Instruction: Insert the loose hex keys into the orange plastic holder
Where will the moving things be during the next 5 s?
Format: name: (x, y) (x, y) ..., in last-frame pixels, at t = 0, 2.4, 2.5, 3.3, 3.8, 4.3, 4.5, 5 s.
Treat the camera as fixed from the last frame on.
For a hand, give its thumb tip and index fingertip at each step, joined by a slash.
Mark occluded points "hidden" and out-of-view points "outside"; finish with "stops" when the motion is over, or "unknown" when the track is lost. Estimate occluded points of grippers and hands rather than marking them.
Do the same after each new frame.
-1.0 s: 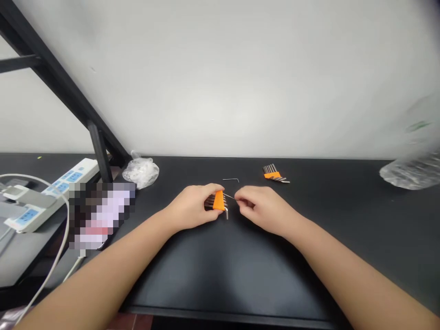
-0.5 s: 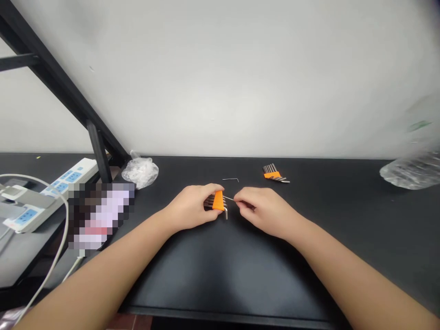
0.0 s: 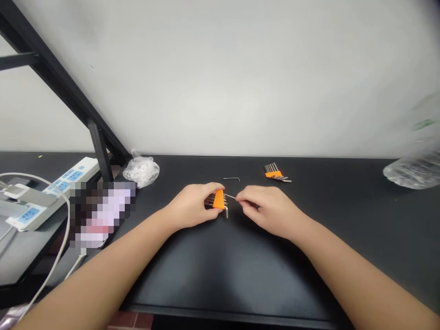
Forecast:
orange plastic hex key holder: (219, 200) (220, 201) (219, 201) (218, 199) (219, 201) (219, 201) (227, 208) (230, 211)
thin hex key: (232, 178) (232, 178) (232, 178) (231, 193) (230, 195) (228, 193) (229, 197) hidden
bunch of metal hex keys: (211, 201) (212, 202) (211, 202) (211, 200) (211, 202) (211, 201) (218, 207) (221, 210)
left hand: (218, 210)/(226, 190) (219, 214)/(226, 192) (218, 212)/(224, 192) (217, 208)/(225, 191) (218, 209)/(226, 193) (217, 210)/(227, 195) (225, 216)/(233, 200) (230, 221)/(234, 210)

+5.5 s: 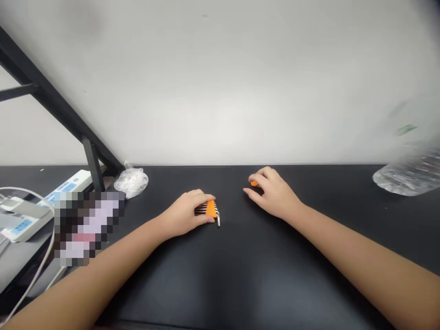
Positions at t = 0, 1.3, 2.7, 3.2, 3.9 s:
orange plastic hex key holder: (211, 209) (209, 176) stops
orange plastic hex key holder: (254, 182) (232, 212) (231, 205) (226, 207) (227, 206)
bunch of metal hex keys: hidden (236, 214) (245, 198) (258, 208) (263, 204)
bunch of metal hex keys: (203, 209) (203, 175) stops
left hand: (214, 221)/(217, 201) (236, 213)/(230, 212) (235, 215)/(230, 206) (229, 215)/(222, 211) (230, 214)/(223, 209)
right hand: (251, 189)/(251, 183) (232, 217)/(227, 197) (248, 180)/(254, 200) (245, 189)/(256, 197) (265, 196)/(260, 195)

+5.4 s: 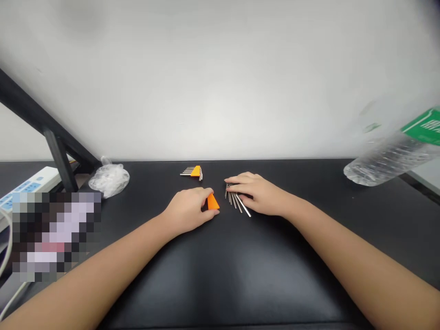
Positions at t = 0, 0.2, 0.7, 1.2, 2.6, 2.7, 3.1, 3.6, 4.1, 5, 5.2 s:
orange plastic hex key holder: (196, 171) (196, 171) (196, 171) (196, 171) (191, 174) (192, 176) (189, 178) (186, 182) (183, 186) (174, 181) (173, 182)
orange plastic hex key holder: (212, 203) (213, 203) (210, 202) (207, 201) (189, 205) stops
bunch of metal hex keys: (236, 200) (232, 198) (232, 194) (244, 185) (235, 191) stops
bunch of metal hex keys: (189, 171) (189, 171) (189, 171) (189, 171) (184, 176) (184, 176) (182, 180) (193, 174) (193, 178) (204, 176) (203, 177)
left hand: (217, 211)/(209, 205) (217, 211)/(209, 205) (216, 210)/(209, 205) (212, 208)/(207, 198) (192, 189)/(192, 167) (193, 186)/(191, 167) (192, 185)/(194, 179) (192, 188)/(183, 189) (189, 191)/(178, 193) (181, 186)/(171, 186) (180, 186)/(171, 186)
right hand: (244, 196)/(226, 192) (241, 194)/(228, 193) (241, 193)/(230, 189) (245, 182)/(239, 170) (190, 177)/(184, 172) (188, 171)/(183, 171) (188, 164)/(186, 164) (195, 160)/(193, 163) (198, 163)/(195, 167) (211, 167)/(206, 165) (211, 167)/(206, 167)

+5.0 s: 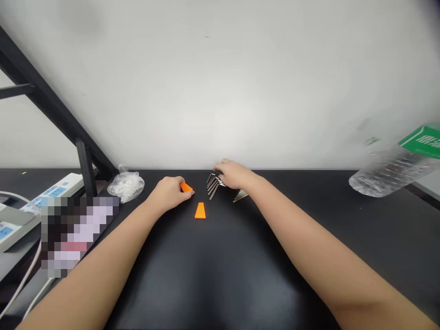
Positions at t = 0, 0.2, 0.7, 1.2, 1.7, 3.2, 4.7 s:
orange plastic hex key holder: (186, 187) (186, 188) (187, 188) (187, 188) (187, 188) (221, 211) (221, 209)
large hex key: hidden hidden hidden hidden hidden (240, 196) (226, 215)
left hand: (193, 192)/(184, 192) (193, 192)/(183, 192) (193, 193)/(183, 192) (194, 193)/(185, 191) (194, 193)/(185, 191) (226, 222)/(227, 205) (225, 215)/(223, 208)
right hand: (221, 175)/(215, 173) (221, 175)/(216, 175) (222, 180)/(209, 176) (220, 187)/(210, 183) (216, 186)/(215, 181) (254, 199)/(253, 201) (235, 209)/(231, 209)

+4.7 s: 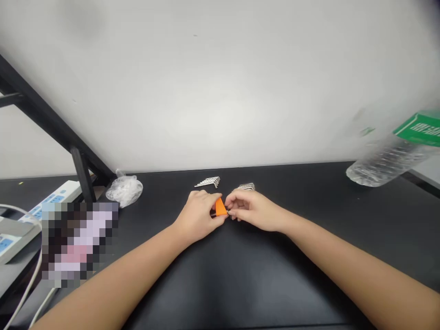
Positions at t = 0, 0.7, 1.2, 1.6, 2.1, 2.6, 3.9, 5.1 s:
large hex key: hidden (236, 203) (228, 205) (229, 210) (227, 208) (222, 203) hidden hidden
medium hex key: hidden hidden hidden hidden hidden (245, 189) (228, 206) hidden
left hand: (224, 214)/(222, 207) (221, 211)/(221, 195) (224, 214)/(220, 196) (226, 218)/(224, 197) (222, 213)/(224, 193) (218, 208)/(219, 190) (225, 215)/(227, 203) (223, 212)/(224, 194)
right hand: (233, 208)/(230, 207) (249, 204)/(248, 205) (239, 206)/(232, 210) (232, 215)/(230, 210) (228, 207)/(228, 208) (254, 190)/(249, 192) (238, 209)/(228, 207) (242, 202)/(241, 205)

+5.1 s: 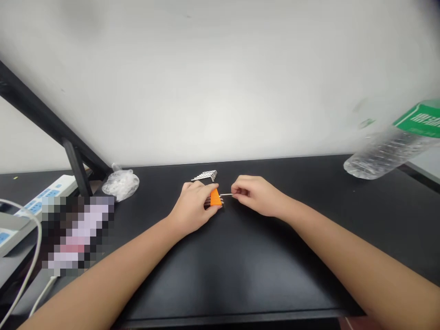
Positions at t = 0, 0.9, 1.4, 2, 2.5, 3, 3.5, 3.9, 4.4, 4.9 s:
thin hex key: hidden hidden hidden hidden (241, 179) (236, 189) (225, 191) (224, 190) (223, 196) hidden
left hand: (219, 205)/(220, 187) (220, 206)/(219, 187) (220, 206)/(219, 187) (222, 210)/(223, 195) (219, 206)/(219, 190) (218, 204)/(219, 186) (219, 206)/(219, 187) (219, 206)/(220, 187) (221, 211)/(222, 193) (221, 211)/(226, 194)
right hand: (237, 195)/(237, 198) (237, 190)/(233, 195) (237, 191)/(231, 197) (234, 197)/(228, 196) (251, 180)/(248, 182) (249, 193)/(247, 193) (238, 194)/(227, 195) (238, 194)/(228, 196) (236, 199)/(226, 203) (249, 179)/(245, 178)

